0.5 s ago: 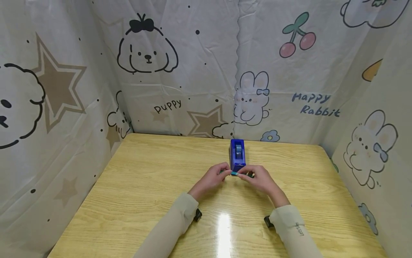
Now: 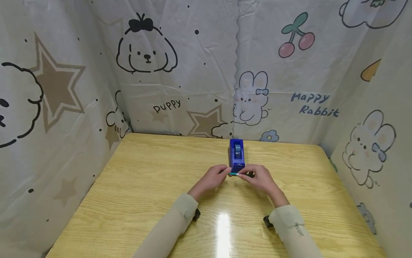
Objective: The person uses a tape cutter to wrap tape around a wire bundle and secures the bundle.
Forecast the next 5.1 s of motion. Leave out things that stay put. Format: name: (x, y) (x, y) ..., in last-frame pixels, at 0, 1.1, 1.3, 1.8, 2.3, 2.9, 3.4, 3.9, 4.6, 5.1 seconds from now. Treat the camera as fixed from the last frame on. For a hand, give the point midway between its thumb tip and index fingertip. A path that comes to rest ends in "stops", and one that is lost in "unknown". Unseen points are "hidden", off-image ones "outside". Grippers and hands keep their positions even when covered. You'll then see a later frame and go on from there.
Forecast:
green wire bundle: (233, 174) (235, 176) (235, 175) (235, 175) (235, 174) (234, 173) (232, 174) (230, 177) (227, 181) (227, 186)
left hand: (229, 171) (230, 174) (230, 174) (227, 173) (222, 172) (220, 170) (218, 170) (215, 173) (213, 177) (211, 182)
right hand: (237, 174) (238, 176) (239, 175) (238, 174) (246, 173) (246, 173) (244, 173) (242, 176) (240, 179) (240, 183)

